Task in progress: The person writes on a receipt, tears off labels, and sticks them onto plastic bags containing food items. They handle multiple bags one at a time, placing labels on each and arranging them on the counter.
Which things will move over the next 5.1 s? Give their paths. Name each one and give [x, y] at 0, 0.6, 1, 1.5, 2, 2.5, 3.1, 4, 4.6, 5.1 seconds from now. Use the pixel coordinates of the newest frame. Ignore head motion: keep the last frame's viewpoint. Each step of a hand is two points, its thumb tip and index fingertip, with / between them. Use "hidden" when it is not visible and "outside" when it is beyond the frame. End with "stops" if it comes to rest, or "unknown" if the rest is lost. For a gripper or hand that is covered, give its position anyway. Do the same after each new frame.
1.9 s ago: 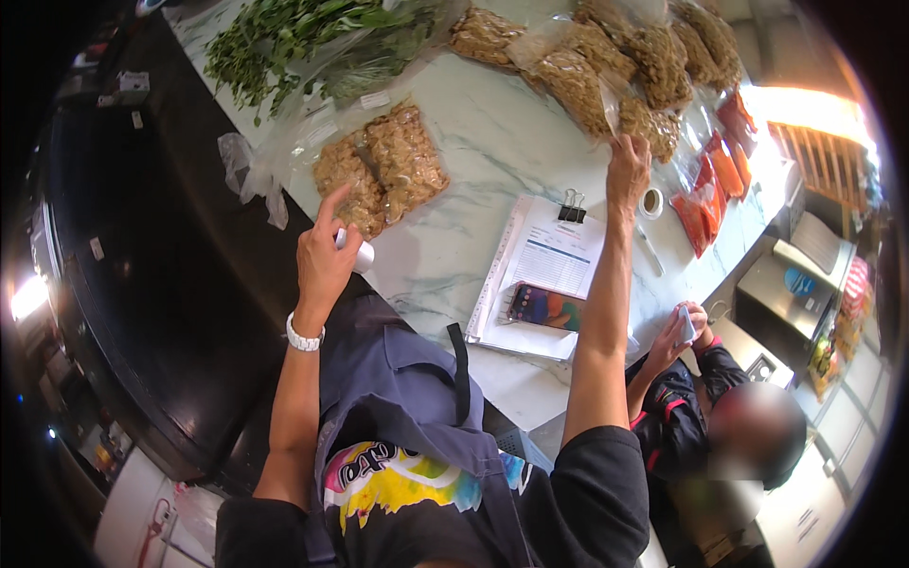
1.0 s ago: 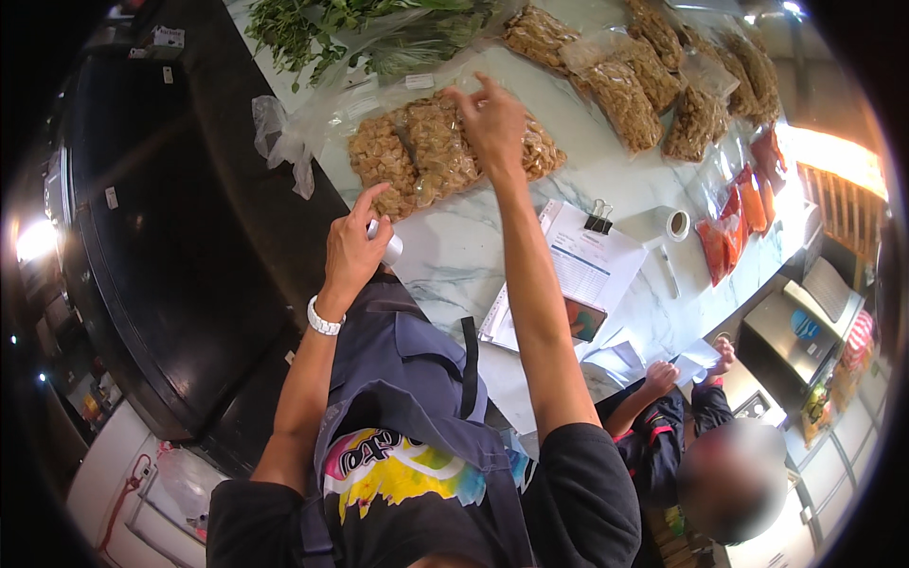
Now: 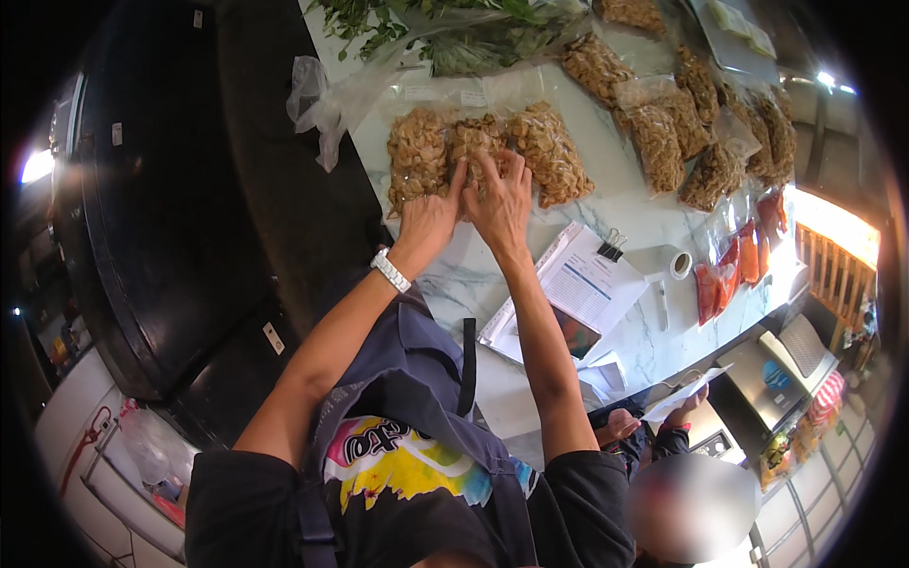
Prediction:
long white label strip: hidden hidden [422, 206] [414, 190] [423, 191] [444, 167] [448, 170] [442, 165] stops
clear bag of tan food pieces: [479, 153] [482, 172] stops
small white sticker label: hidden hidden hidden hidden hidden [513, 140] [526, 76] stops
left hand: [450, 209]/[458, 157] [451, 215]/[459, 160] [424, 175]/[416, 138] [430, 133]/[422, 108] [432, 156]/[421, 117] [427, 129]/[435, 122] [498, 87]/[485, 89] [519, 95]/[498, 84] stops
right hand: [479, 180]/[480, 150] [479, 125]/[486, 120] [487, 135]/[489, 121] [439, 194]/[448, 170] [448, 193]/[450, 181] [533, 144]/[535, 140] [541, 79]/[543, 74] [529, 81]/[535, 75] [530, 85]/[520, 60] [535, 88]/[531, 73]

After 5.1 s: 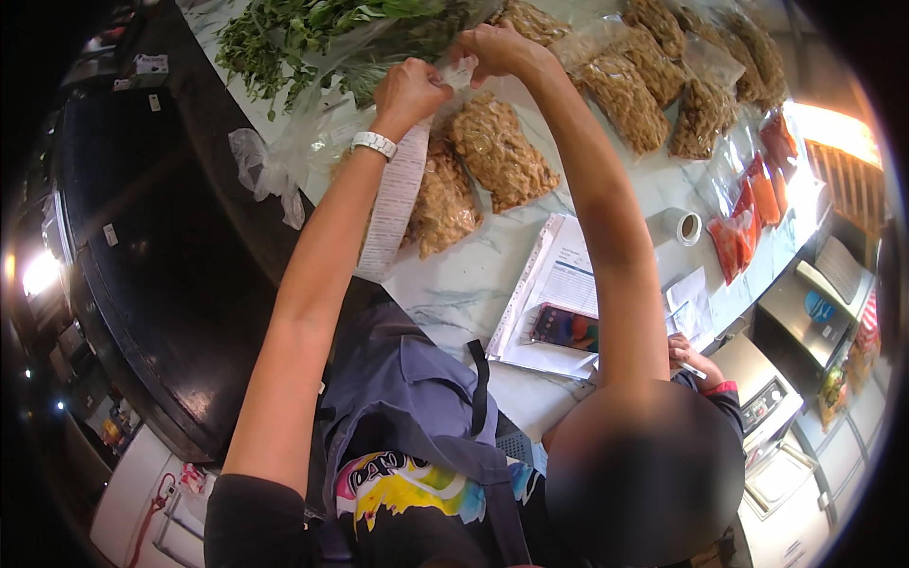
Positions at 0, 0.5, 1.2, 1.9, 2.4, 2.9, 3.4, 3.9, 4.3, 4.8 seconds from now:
long white label strip: [398, 196] [399, 192] [383, 222] [394, 222] [407, 205] [439, 182] [453, 173] [464, 167] [455, 161] [472, 142]
small white sticker label: hidden hidden hidden hidden hidden hidden hidden hidden [617, 58] [580, 35]
left hand: [450, 89]/[432, 82] [448, 95]/[413, 82] [370, 185]/[357, 137] [395, 180]/[398, 155] [413, 157]/[414, 135] [447, 135]/[447, 112] [469, 123]/[472, 102] [471, 121]/[476, 101] [507, 72]/[506, 61] [563, 30]/[541, 36]
right hand: [473, 79]/[463, 65] [492, 84]/[503, 40] [477, 166]/[483, 137] [411, 219]/[408, 205] [454, 205]/[460, 194] [465, 172]/[469, 157] [481, 168]/[488, 146] [499, 167]/[506, 159] [639, 61]/[636, 50] [599, 31]/[602, 30]

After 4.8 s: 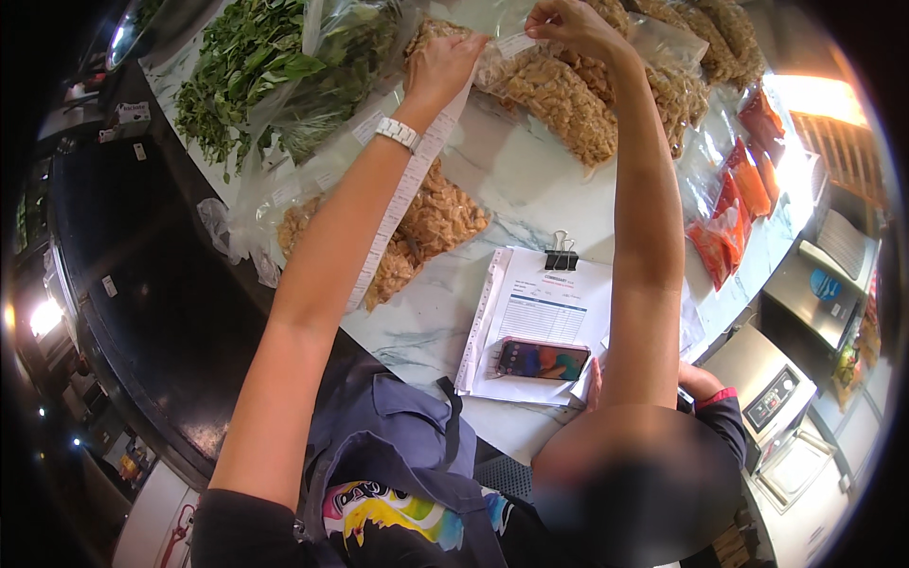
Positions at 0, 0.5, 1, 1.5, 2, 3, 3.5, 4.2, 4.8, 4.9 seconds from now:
long white label strip: [412, 182] [413, 177] [411, 179] [411, 176] [422, 157] [213, 340] [248, 379] [262, 341] [275, 342] [277, 341]
large clear bag of tan food pieces: [564, 105] [564, 105] [562, 106] [562, 107] [559, 105] [548, 92] [416, 195] [403, 218] stops
small white sticker label: [514, 44] [531, 51] [519, 51] [513, 49] [517, 40] [522, 45] [441, 84] [262, 227] stops
left hand: [490, 44]/[473, 54] [493, 37]/[501, 31] [517, 55]/[495, 57] [509, 56]/[497, 51] [515, 67]/[494, 60] [136, 399]/[129, 313] [227, 364]/[221, 334] [230, 327]/[252, 269] [255, 308]/[266, 247] [262, 308]/[268, 250]
right hand: [533, 35]/[539, 33] [541, 38]/[541, 37] [532, 38]/[528, 32] [525, 43]/[520, 20] [532, 45]/[524, 30] [556, 132]/[581, 71] [408, 233]/[457, 159] [328, 353]/[330, 305] [290, 347]/[279, 331] [290, 347]/[279, 333]

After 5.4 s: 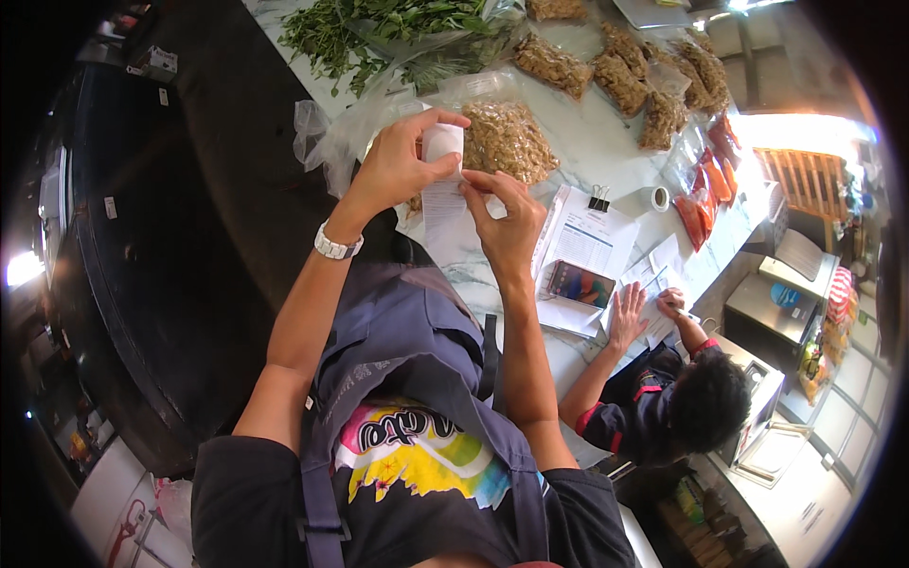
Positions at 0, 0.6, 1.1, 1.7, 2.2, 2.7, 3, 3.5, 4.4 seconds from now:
long white label strip: [443, 185] [444, 194] [450, 173] [590, 140] [616, 124] [593, 122] [604, 108] [575, 97] [398, 153]
clear bag of brown food pieces: [662, 119] [662, 119] [662, 119] [662, 119] [662, 119] [662, 123] [666, 119] [663, 123] [637, 118]
small white sticker label: hidden hidden [499, 192] [681, 100] [669, 84] [664, 80] [666, 78] [669, 82] [634, 73]
left hand: [450, 157]/[461, 130] [457, 164]/[467, 145] [444, 129]/[455, 119] [623, 93]/[621, 90] [647, 71]/[627, 63] [643, 65]/[631, 61] [665, 62]/[662, 67] [658, 82]/[644, 71] [329, 17]/outside
right hand: [466, 186]/[469, 172] [467, 201]/[473, 197] [507, 198]/[516, 195] [688, 105]/[688, 104] [676, 86]/[677, 85] [670, 82]/[674, 81] [669, 79]/[673, 79] [678, 84]/[687, 89] [617, 142]/[642, 112]

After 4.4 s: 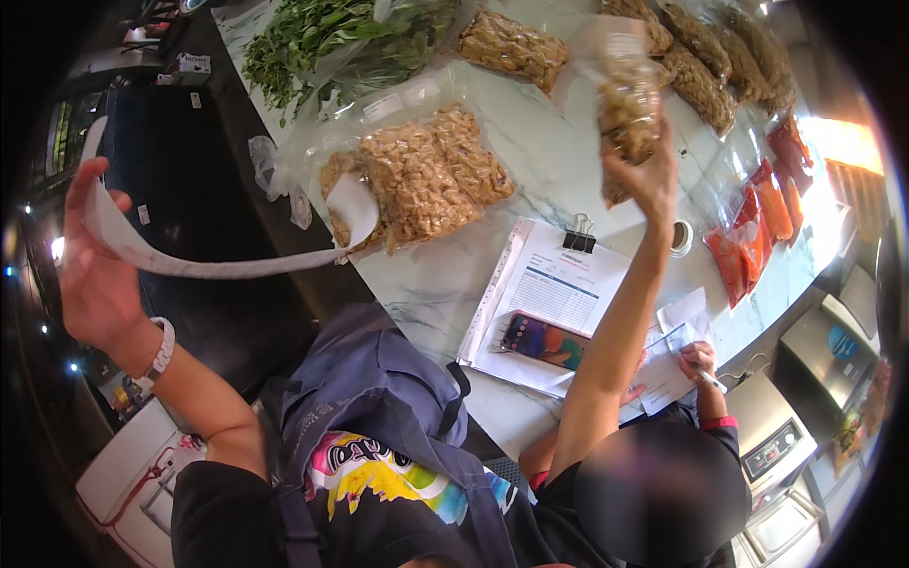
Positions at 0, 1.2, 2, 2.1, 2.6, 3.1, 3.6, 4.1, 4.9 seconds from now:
long white label strip: [206, 268] [266, 283] [332, 257] [353, 247] [374, 253] [368, 270] [414, 257] [459, 226] [457, 233]
clear bag of brown food pieces: [629, 116] [520, 147] stops
small clear bag of tan food pieces: [513, 48] [515, 41] [590, 150] stops
small white sticker label: [622, 44] [481, 79] stops
small white sticker label: hidden hidden hidden hidden hidden hidden hidden [599, 104] [572, 79]
left hand: [77, 258]/[95, 172] [255, 312]/[271, 259] [313, 275]/[352, 214] [327, 243]/[380, 182] [360, 225]/[404, 169] [374, 255]/[393, 221] [425, 232]/[441, 213] [461, 203]/[477, 189] [459, 266]/[474, 255]
right hand: [605, 154]/[654, 105] [540, 82]/[533, 19] [579, 159]/[613, 136] [512, 206]/[526, 162] [394, 291]/[397, 265] [382, 297]/[385, 288] [436, 279]/[439, 278] [619, 106]/[623, 100] [588, 78]/[587, 75]

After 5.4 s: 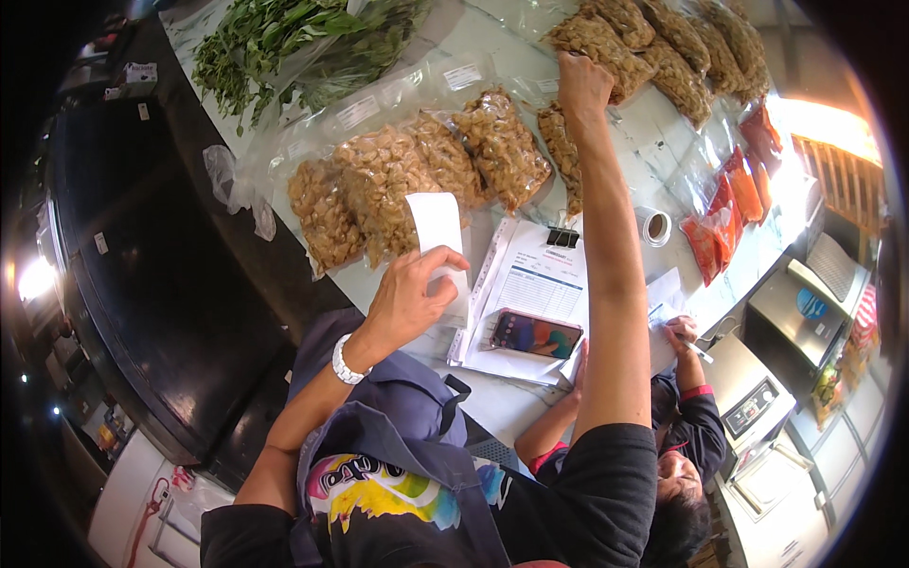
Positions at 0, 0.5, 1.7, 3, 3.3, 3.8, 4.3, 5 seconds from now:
long white label strip: [440, 244] [438, 252] [371, 326] [323, 283] [343, 285] [420, 263] [432, 226] [434, 203]
small clear bag of tan food pieces: [564, 151] [564, 151] [494, 132] [485, 139] stops
small white sticker label: hidden hidden hidden hidden hidden hidden [441, 260] [513, 257]
left hand: [448, 279]/[462, 266] [444, 285]/[456, 272] [358, 338]/[372, 319] [331, 280]/[338, 237] [347, 289]/[364, 248] [412, 287]/[442, 258] [429, 217]/[454, 193] [433, 137]/[466, 120]
right hand: [572, 72]/[565, 69] [563, 90]/[554, 71] [482, 182]/[547, 104] [352, 324]/[349, 314] [368, 323]/[373, 313] [425, 317]/[437, 311] [447, 278]/[463, 278] [521, 277]/[529, 278]

